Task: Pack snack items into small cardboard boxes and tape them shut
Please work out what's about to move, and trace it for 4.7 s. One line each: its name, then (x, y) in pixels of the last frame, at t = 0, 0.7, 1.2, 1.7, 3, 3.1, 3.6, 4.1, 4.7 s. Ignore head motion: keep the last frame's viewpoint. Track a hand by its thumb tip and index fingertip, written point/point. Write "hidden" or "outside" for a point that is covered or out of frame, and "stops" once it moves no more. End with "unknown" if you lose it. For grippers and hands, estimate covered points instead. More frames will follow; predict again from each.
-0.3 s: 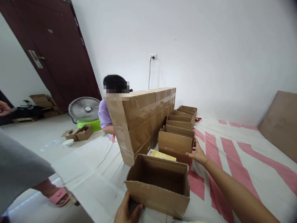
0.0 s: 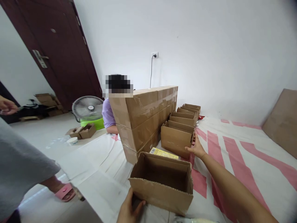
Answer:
open cardboard box: (162, 183) (161, 183) (162, 185) (162, 184) (169, 162) (169, 161) (168, 157) stops
white and yellow snack pouch: (195, 221) (195, 221) (195, 221) (195, 221) (195, 221) (195, 221) (195, 221) (182, 213) (166, 180)
left hand: (142, 199)/(138, 184) (142, 199)/(139, 184) (142, 199)/(140, 187) (142, 199)/(140, 184) (150, 172)/(150, 165) (151, 172)/(150, 165) (158, 211)/(162, 215) (160, 208)/(158, 186) (164, 198)/(163, 179)
right hand: (185, 147)/(194, 131) (180, 167)/(179, 156) (169, 163)/(169, 156) unknown

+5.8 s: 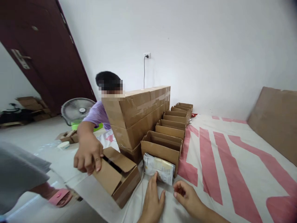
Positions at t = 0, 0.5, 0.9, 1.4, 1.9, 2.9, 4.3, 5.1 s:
taped small cardboard box: (116, 176) (116, 176) (113, 176) (112, 187) (149, 213) outside outside outside
green utility knife: hidden hidden hidden hidden hidden outside outside (205, 216)
right hand: (174, 193)/(174, 191) (114, 219)/(125, 172) (114, 202)/(117, 170) (123, 210)/(120, 178) outside/(161, 208) outside outside/(259, 214) (188, 220)/(175, 209)

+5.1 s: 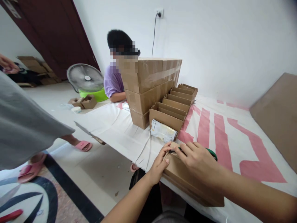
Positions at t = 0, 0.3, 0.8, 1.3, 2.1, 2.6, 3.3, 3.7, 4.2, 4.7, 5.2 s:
taped small cardboard box: (191, 177) (191, 176) (192, 174) (192, 173) (192, 172) (193, 171) (192, 170) stops
green utility knife: (197, 152) (201, 154) (208, 159) (217, 162) (233, 165) (235, 178) (236, 191) (248, 197) (246, 195) stops
right hand: (185, 154)/(176, 149) (188, 159)/(180, 151) (193, 164)/(188, 158) (198, 167)/(193, 160) (210, 172)/(208, 170) unknown

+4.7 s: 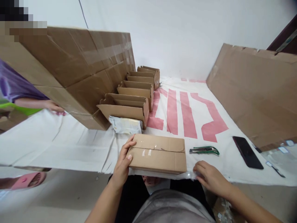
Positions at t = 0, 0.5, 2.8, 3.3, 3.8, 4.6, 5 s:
taped small cardboard box: (158, 154) (158, 154) (158, 153) (160, 157) (162, 165) (164, 175) (163, 172)
left hand: (131, 154)/(134, 144) (132, 154)/(134, 144) (133, 151)/(133, 143) (131, 154)/(134, 143) (129, 171)/(130, 173) (133, 186)/(129, 191) (130, 192)/(131, 195)

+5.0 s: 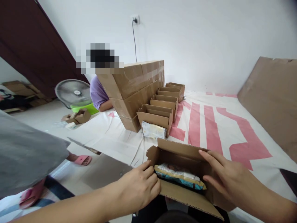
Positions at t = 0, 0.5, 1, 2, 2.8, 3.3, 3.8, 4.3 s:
taped small cardboard box: (185, 177) (183, 164) (182, 165) (184, 159) stops
blue snack pouch: (180, 177) (180, 177) (176, 169) (187, 130) (172, 94) (174, 97) (225, 115) (228, 193)
left hand: (155, 185)/(156, 189) (156, 172)/(158, 174) (156, 171)/(158, 173) (172, 127)/(169, 112) unknown
right hand: (207, 173)/(199, 153) (195, 167)/(191, 156) (191, 170)/(192, 173) (199, 117)/(202, 122) (181, 97)/(181, 99) (178, 99)/(179, 96) (231, 121)/(226, 114) (238, 197)/(217, 172)

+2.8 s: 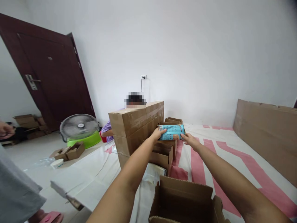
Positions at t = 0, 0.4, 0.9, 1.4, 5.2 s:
open cardboard box: (168, 144) (168, 144) (168, 144) (168, 144) (164, 136)
taped small cardboard box: (186, 204) (186, 204) (186, 204) (190, 220) hidden
blue snack pouch: (171, 133) (173, 135) (220, 156) outside hidden
right hand: (179, 133)/(180, 135) (177, 136)/(178, 133) (229, 162)/(224, 153) outside (174, 151)/(176, 139)

